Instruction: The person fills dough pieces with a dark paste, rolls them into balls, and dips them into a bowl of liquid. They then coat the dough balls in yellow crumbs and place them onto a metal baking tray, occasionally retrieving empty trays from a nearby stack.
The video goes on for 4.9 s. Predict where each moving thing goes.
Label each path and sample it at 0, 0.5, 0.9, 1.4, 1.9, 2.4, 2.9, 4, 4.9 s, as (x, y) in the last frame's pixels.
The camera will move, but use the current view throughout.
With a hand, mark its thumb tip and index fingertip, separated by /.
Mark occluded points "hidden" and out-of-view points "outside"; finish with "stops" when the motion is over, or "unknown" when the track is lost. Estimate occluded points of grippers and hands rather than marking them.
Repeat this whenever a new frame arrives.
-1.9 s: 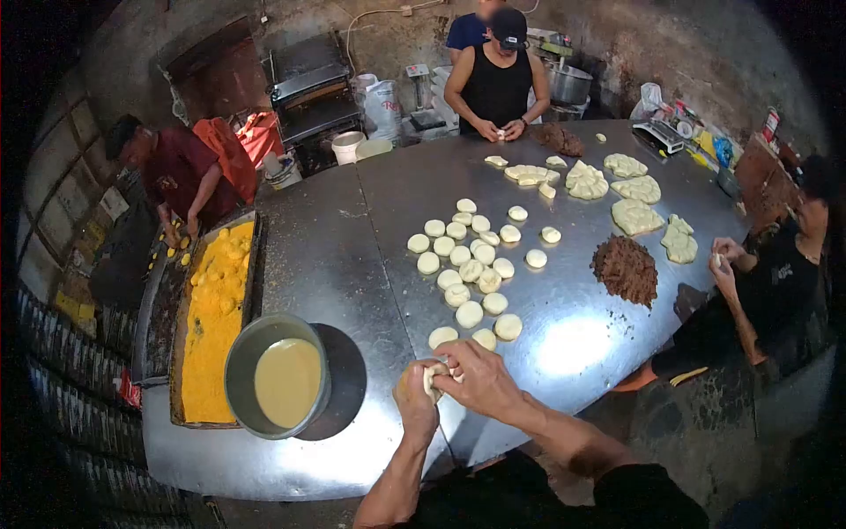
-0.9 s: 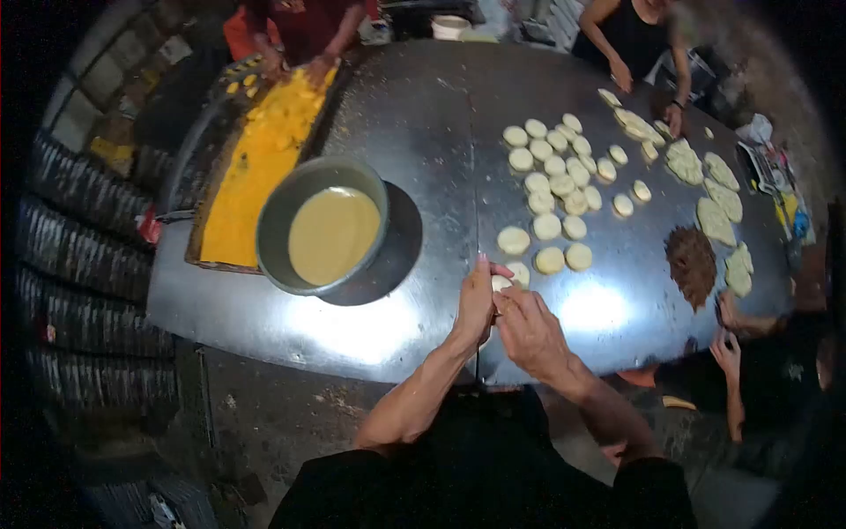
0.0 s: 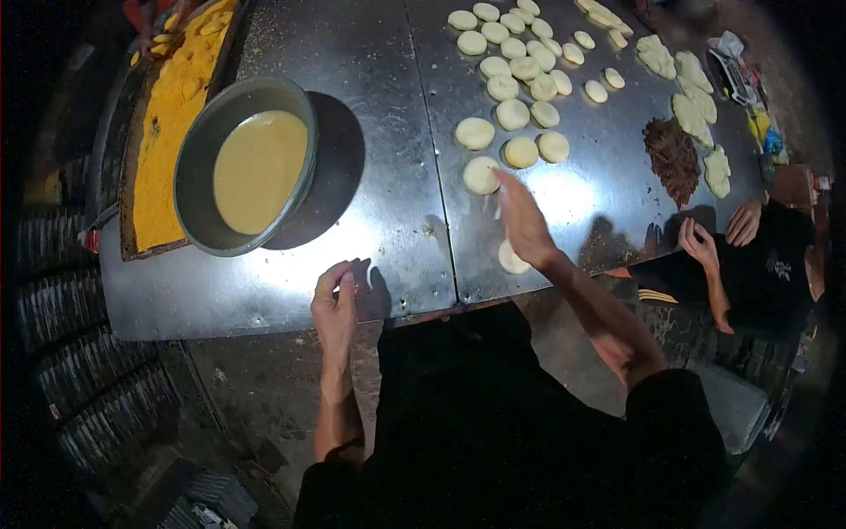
filled dough ball: (513, 258) (525, 267) (457, 157) (462, 170) hidden hidden hidden hidden hidden
small handful of dough balls: (477, 155) (477, 155) (477, 155) (492, 158) (489, 197) (240, 201) hidden hidden hidden
small handful of dough balls: (537, 149) (537, 149) (537, 149) (565, 134) (509, 124) (254, 158) hidden hidden hidden
bunch of dough balls: (521, 77) (521, 77) (521, 77) (521, 77) (521, 77) (521, 77) (521, 77) (255, 142) hidden
left hand: (348, 274)/(349, 264) (509, 256)/(517, 281) (456, 139)/(457, 138) (480, 147)/(470, 133) (490, 208)/(487, 188) (245, 193)/(239, 183) (475, 87)/(460, 70) (216, 132)/(226, 141) (468, 26)/(458, 29)
right hand: (497, 202)/(496, 173) (522, 274)/(530, 260) (556, 138)/(567, 134) (558, 116)/(565, 116) (500, 115)/(504, 105) (263, 159)/(259, 150) (568, 68)/(575, 72) (262, 149)/(252, 107) (605, 80)/(611, 84)

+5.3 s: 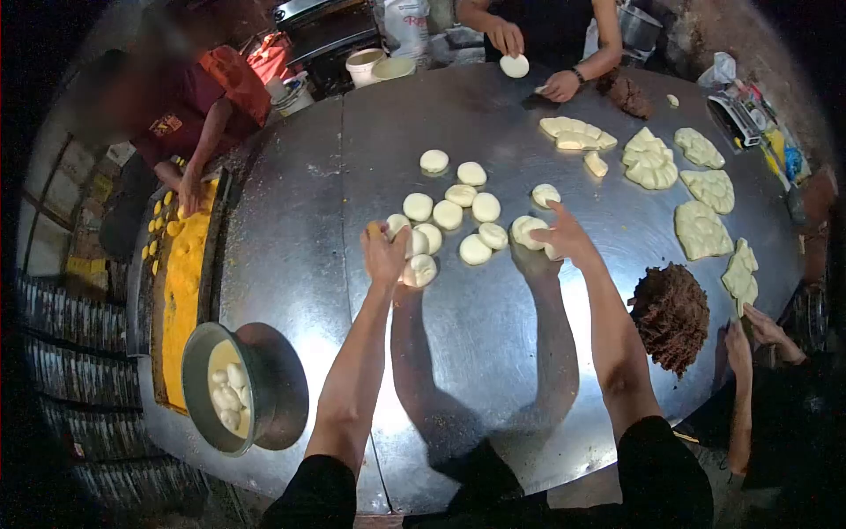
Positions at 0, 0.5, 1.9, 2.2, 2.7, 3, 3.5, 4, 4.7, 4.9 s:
bunch of dough balls: (415, 247) (449, 254) hidden hidden hidden hidden hidden hidden hidden hidden
bunch of dough balls: (463, 197) (463, 197) (463, 197) (463, 197) (470, 196) (432, 271) (215, 397) hidden hidden hidden
pair of dough balls: hidden hidden (421, 389) (421, 389) (421, 389) (421, 389) (424, 394) (426, 399) (395, 200) (262, 338)
left hand: (408, 230)/(382, 226) (432, 249)/(405, 227) (337, 305)/(339, 287) (436, 222)/(415, 180) (459, 211)/(450, 197) (416, 291)/(409, 277) (215, 421)/(209, 405) (237, 462)/(238, 448) (235, 486)/(241, 483) (194, 443)/(193, 442)
right hand: (533, 231)/(545, 219) (470, 238)/(473, 221) (448, 358)/(450, 343) (564, 195)/(568, 191) (469, 194)/(473, 183) (443, 275)/(441, 251) (214, 396)/(208, 371) (422, 407)/(417, 387) (384, 195)/(382, 184) (256, 349)/(243, 324)

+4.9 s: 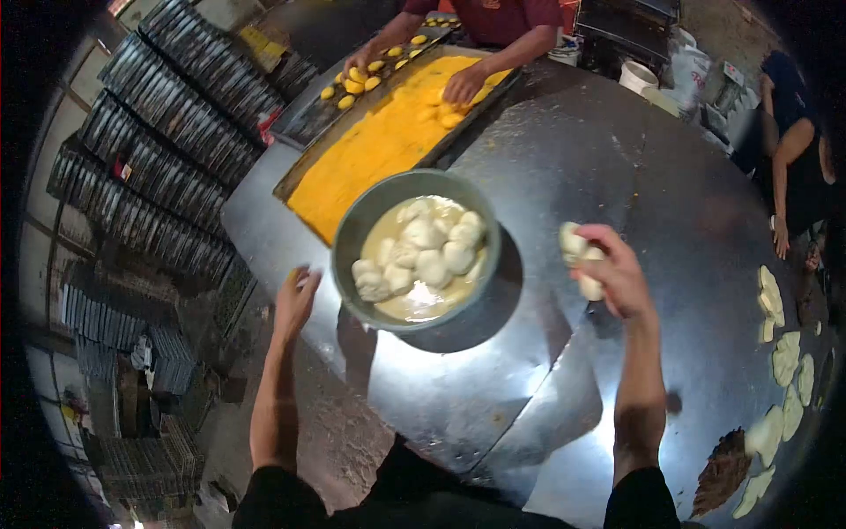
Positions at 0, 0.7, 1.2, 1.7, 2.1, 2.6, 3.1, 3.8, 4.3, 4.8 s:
bunch of wet dough balls: hidden hidden hidden hidden hidden (440, 257) (446, 261) (435, 259) (356, 147) (356, 147)
left hand: (316, 273)/(306, 267) (314, 261)/(306, 237) (415, 245)/(420, 211) (366, 293)/(404, 247) (370, 287)/(410, 251) (389, 237)/(398, 194) (429, 213)/(439, 233) (387, 210)/(406, 200) (331, 144)/(346, 138) (350, 266)/(362, 248)
right hand: (580, 268)/(576, 232) (386, 289)/(387, 253) (425, 265)/(440, 224) (389, 290)/(437, 248) (393, 294)/(435, 260) (412, 242)/(443, 222) (424, 223)/(422, 230) (393, 222)/(396, 223) (340, 122)/(353, 123) (368, 298)/(387, 283)

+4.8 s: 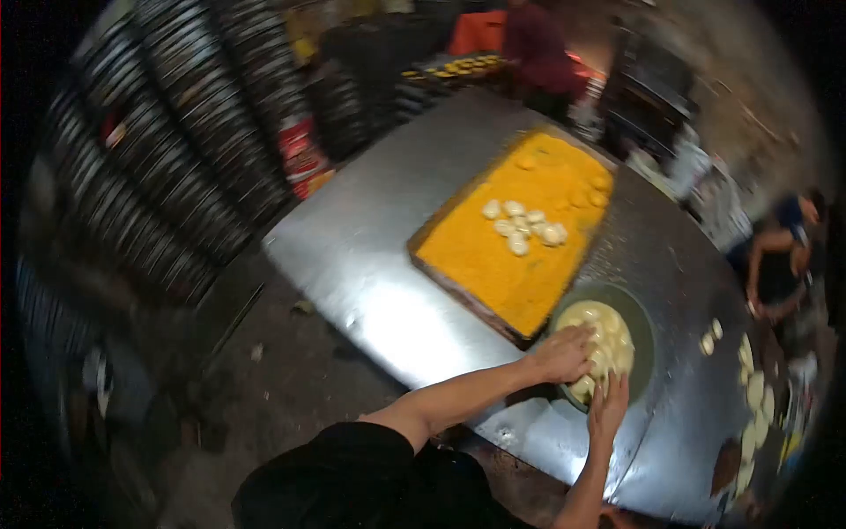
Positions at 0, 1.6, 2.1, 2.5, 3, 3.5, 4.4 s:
left hand: (588, 361)/(593, 345) (151, 447)/(148, 450) (158, 432)/(163, 438) (96, 309)/(97, 310) (53, 182)/(50, 177) (57, 169)/(51, 164) unknown
right hand: (601, 386)/(612, 373) (145, 270)/(148, 264) (217, 314)/(226, 308) (167, 275)/(170, 275) unknown

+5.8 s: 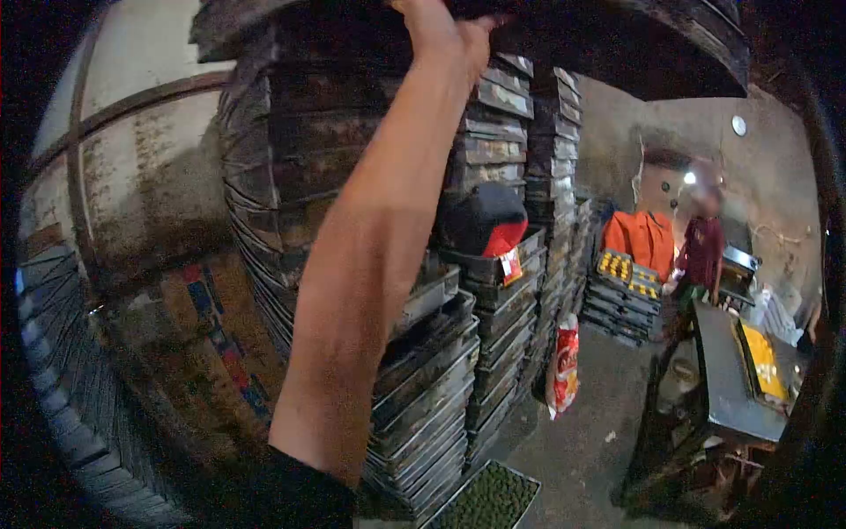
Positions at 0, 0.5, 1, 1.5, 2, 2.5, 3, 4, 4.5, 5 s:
stack of empty metal baking trays: hidden hidden (744, 280) (779, 301) (771, 290) (743, 350) (733, 346) (736, 333) stops

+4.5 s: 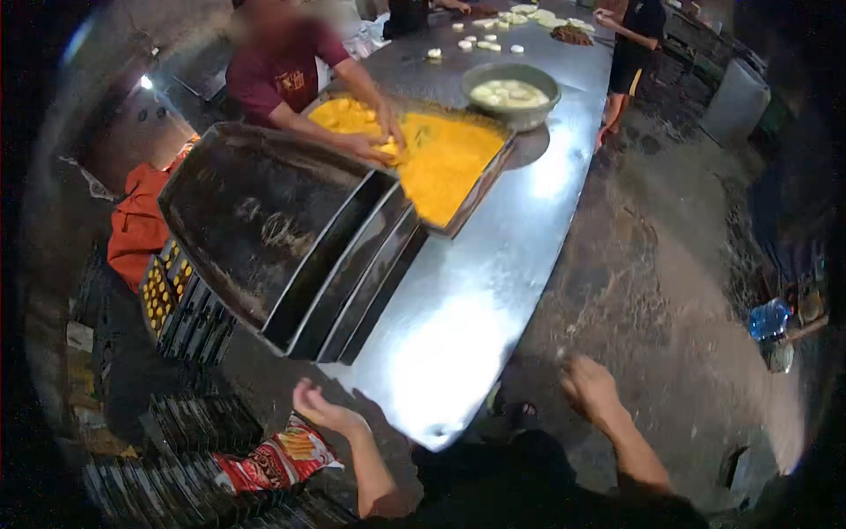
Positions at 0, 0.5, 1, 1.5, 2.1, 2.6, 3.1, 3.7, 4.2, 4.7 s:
bunch of wet dough balls: hidden hidden hidden (498, 132) (495, 138) (499, 129) (498, 92) (385, 139) stops
bunch of wet dough balls: hidden hidden hidden hidden hidden hidden hidden (517, 89) (527, 87) (524, 56)
left hand: (315, 387)/(310, 377) (482, 319)/(466, 302) (513, 111)/(501, 103) (499, 96)/(481, 99) (491, 89)/(487, 109) (487, 82)/(488, 87) (487, 65)/(477, 71) (477, 75)/(460, 79) (496, 97)/(502, 109) (499, 77)/(495, 83)
right hand: (565, 384)/(564, 364) (573, 280)/(568, 269) (550, 97)/(545, 90) (505, 89)/(497, 87) (496, 83)/(487, 85) (497, 70)/(491, 84) (497, 55)/(492, 65) (472, 67)/(467, 70) (502, 91)/(501, 106) (514, 59)/(502, 67)

